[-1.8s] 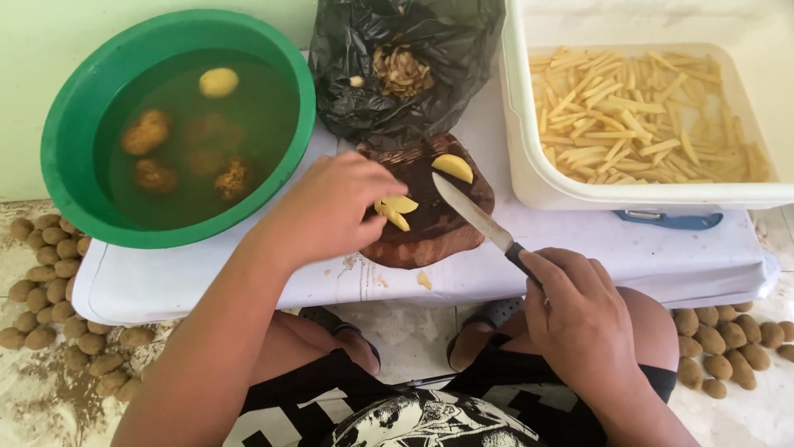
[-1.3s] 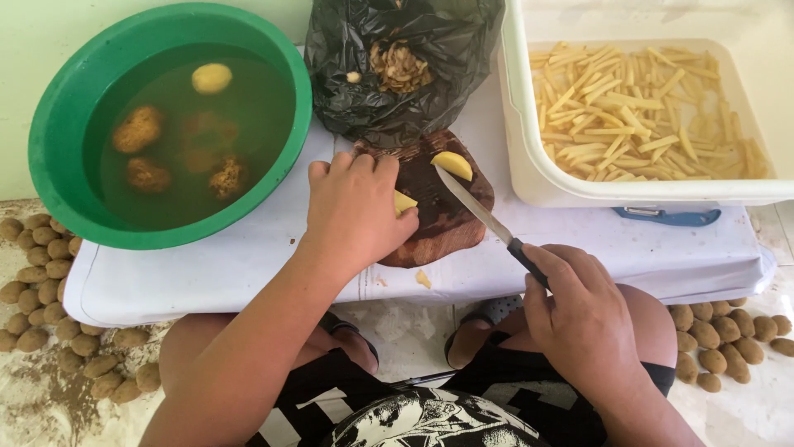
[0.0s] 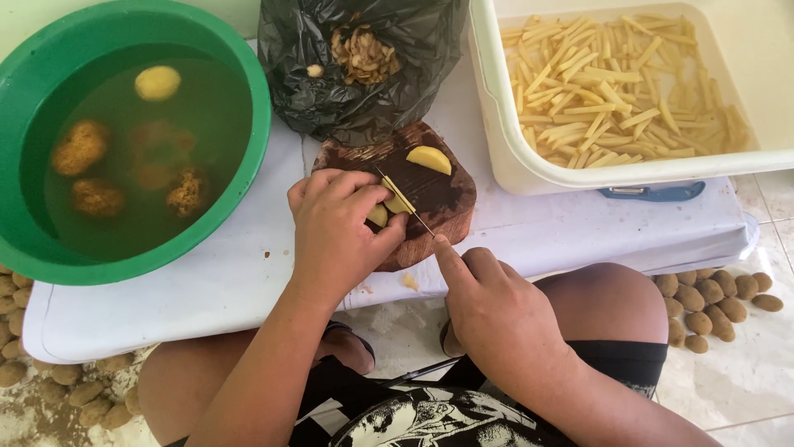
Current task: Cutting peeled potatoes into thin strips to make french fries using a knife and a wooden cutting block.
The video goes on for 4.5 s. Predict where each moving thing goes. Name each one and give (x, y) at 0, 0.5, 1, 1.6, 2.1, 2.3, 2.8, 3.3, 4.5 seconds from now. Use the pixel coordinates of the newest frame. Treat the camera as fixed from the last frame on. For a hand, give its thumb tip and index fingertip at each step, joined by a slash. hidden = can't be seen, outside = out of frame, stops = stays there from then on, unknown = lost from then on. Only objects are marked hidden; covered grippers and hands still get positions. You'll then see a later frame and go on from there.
right hand: (463, 312)/(443, 238) (460, 308)/(443, 241) (459, 318)/(437, 239) (468, 291)/(453, 242) (459, 298)/(444, 235) (459, 299)/(441, 237) (460, 292)/(441, 236) (454, 274)/(445, 236) (456, 284)/(444, 235)

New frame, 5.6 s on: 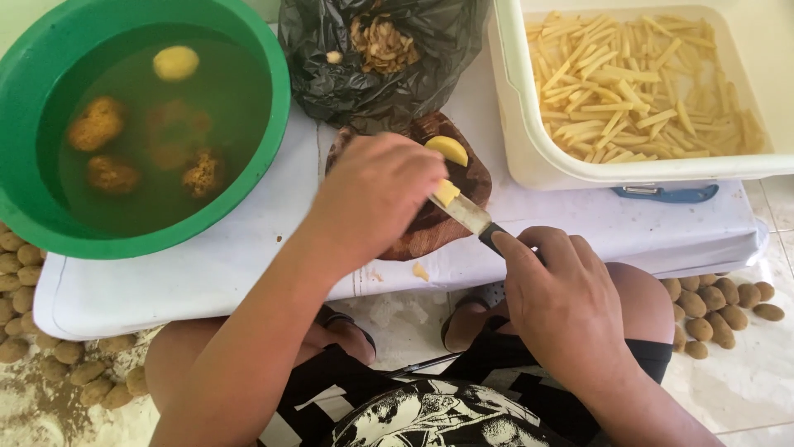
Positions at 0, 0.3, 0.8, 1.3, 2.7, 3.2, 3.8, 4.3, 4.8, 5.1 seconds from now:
black-handled kitchen knife: (476, 222) (473, 229) (478, 226) (475, 239) (481, 212) (451, 205) (465, 215) (451, 216) (450, 219) (460, 229)
stack of peeled potato slices: (443, 192) (440, 206) (442, 207) hidden (405, 180) (409, 182) (403, 185) (414, 189) stops
left hand: (434, 184)/(438, 175) (429, 218)/(441, 196) (432, 206)/(441, 195) (591, 57)/outside (401, 192)/(402, 172) (410, 192)/(404, 175) (405, 201)/(406, 177) (412, 199)/(411, 190) stops
right hand: (517, 265)/(502, 233) (518, 267)/(500, 237) (519, 269)/(505, 235) (517, 280)/(503, 248) (512, 268)/(508, 221) (480, 259)/(472, 215) (493, 272)/(489, 225) (486, 270)/(473, 229) (485, 278)/(472, 227) (496, 286)/(486, 239)

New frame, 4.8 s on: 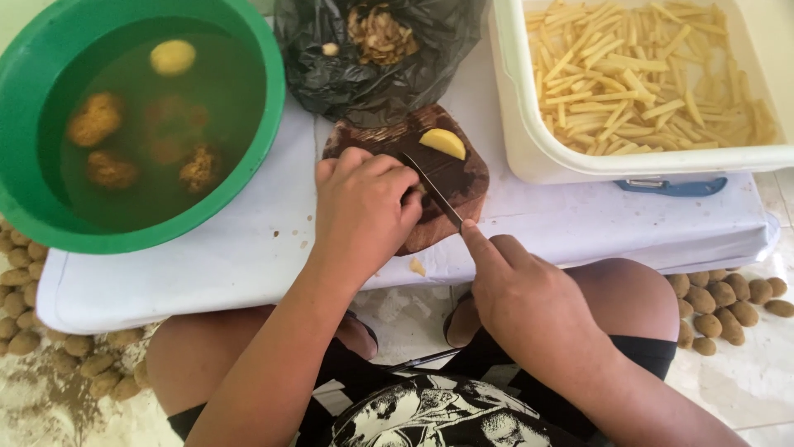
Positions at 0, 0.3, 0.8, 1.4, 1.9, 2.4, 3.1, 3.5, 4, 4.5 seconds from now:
black-handled kitchen knife: (452, 214) (462, 223) (455, 220) (453, 218) (466, 226) (498, 219) (495, 206) (480, 216) (469, 226) (672, 112)
left hand: (411, 191)/(411, 184) (410, 192)/(412, 186) (409, 188)/(409, 187) (410, 183)/(411, 184) (410, 192)/(408, 171) (411, 192)/(418, 188) (412, 190)/(424, 172) (405, 197)/(407, 187) (415, 190)/(416, 186) (592, 36)/(562, 42)
right hand: (487, 273)/(474, 222) (499, 281)/(489, 233) (494, 280)/(479, 231) (490, 278)/(479, 225) (516, 292)/(497, 245) (548, 272)/(531, 240) (539, 260)/(534, 224) (525, 258)/(512, 223) (513, 260)/(495, 234) (718, 182)/(725, 131)

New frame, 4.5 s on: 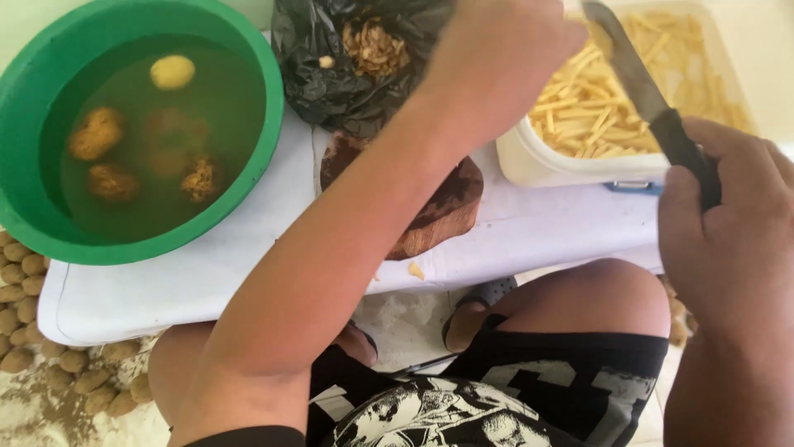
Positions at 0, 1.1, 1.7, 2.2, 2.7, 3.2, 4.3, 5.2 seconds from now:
black-handled kitchen knife: (654, 109) (663, 165) (537, 206) (467, 218) (435, 249) (425, 263) (439, 210) (427, 221)
stack of peeled potato slices: hidden (382, 191) (377, 142) (378, 177) (364, 166) (364, 166) (394, 177) (393, 175)
left hand: (573, 39)/(546, 45) (376, 192)/(389, 160) (363, 159)/(364, 147) (372, 195)/(383, 170) (340, 175)/(362, 160) (340, 172)/(362, 162) (394, 196)/(389, 174) (389, 192)/(386, 172)
right hand: (699, 175)/(704, 127) (702, 249)/(710, 191) (581, 263)/(588, 220) (504, 273)/(497, 227) (488, 298)/(464, 266) (486, 318)/(452, 280) (480, 267)/(466, 223) (459, 296)/(437, 227)

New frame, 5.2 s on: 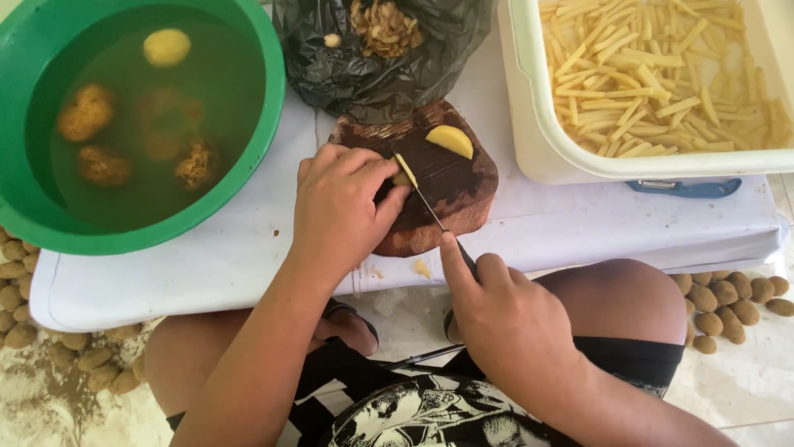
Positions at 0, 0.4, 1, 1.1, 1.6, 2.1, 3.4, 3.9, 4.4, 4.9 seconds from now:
black-handled kitchen knife: (438, 222) (439, 218) (444, 219) (439, 222) (435, 226) (458, 243) (489, 232) (535, 219) (575, 277) (585, 273)
stack of peeled potato slices: (403, 173) (402, 176) (401, 174) (398, 175) (399, 175) (401, 178) (447, 188) (570, 80) hidden hidden
heap of raw potato strips: (653, 81) (653, 81) (653, 81) (653, 81) (653, 81) (653, 81) (653, 81) (653, 81) (595, 118) (615, 103)
left hand: (399, 190)/(396, 169) (394, 187)/(395, 173) (394, 186)/(391, 171) (393, 184)/(390, 175) (393, 183)/(392, 175) (394, 182)/(391, 176) (418, 192)/(448, 180) (568, 89)/(597, 75) (601, 106)/(588, 111) (548, 121)/(565, 98)
right hand: (470, 301)/(450, 230) (474, 288)/(461, 226) (480, 286)/(466, 229) (475, 291)/(461, 230) (469, 300)/(453, 240) (504, 305)/(491, 257) (535, 297)/(509, 255) (574, 279)/(560, 241) (604, 301)/(612, 280) (609, 297)/(620, 277)

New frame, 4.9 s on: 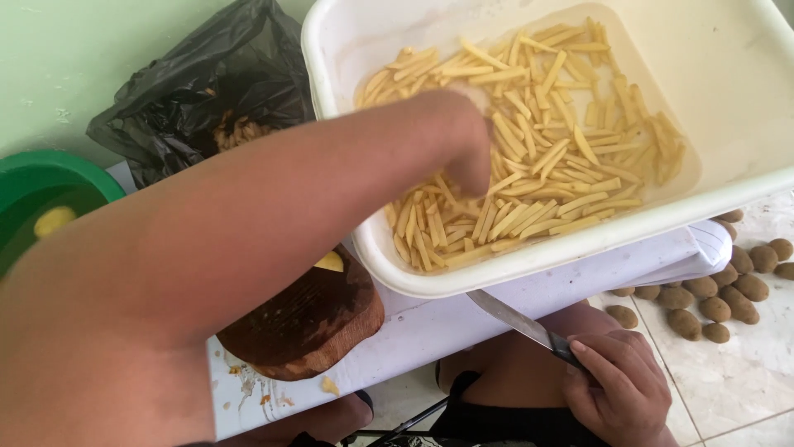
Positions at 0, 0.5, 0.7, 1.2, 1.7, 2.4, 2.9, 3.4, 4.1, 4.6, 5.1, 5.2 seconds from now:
black-handled kitchen knife: (541, 335) (536, 338) (541, 338) (572, 346) (588, 334) (596, 334) (590, 331) (576, 325) (587, 331) (587, 325) (595, 325) (598, 324)
heap of raw potato strips: (527, 155) (541, 180) (553, 177) (549, 182) (543, 169) (553, 167) (566, 175) (551, 158) (551, 172) stops
left hand: (450, 197)/(477, 155) (582, 164)/(600, 161) (518, 161)/(614, 87) (549, 175)/(620, 155) (449, 193)/(499, 130) (474, 159)/(493, 123) (572, 256)/(654, 181) (497, 242)/(518, 209) (474, 171)/(508, 146) (533, 66)/(507, 80) (475, 111)/(479, 124) (459, 115)/(495, 107)
right hand: (573, 359)/(574, 341) (569, 366)/(571, 346) (572, 368)/(576, 349) (589, 371)/(605, 355) (603, 372)/(626, 360) (607, 375)/(624, 353) (601, 377)/(617, 354) (589, 373)/(605, 349) (599, 371)/(616, 348) (594, 366)/(608, 339) (602, 364)/(616, 339) (608, 362)/(628, 338)

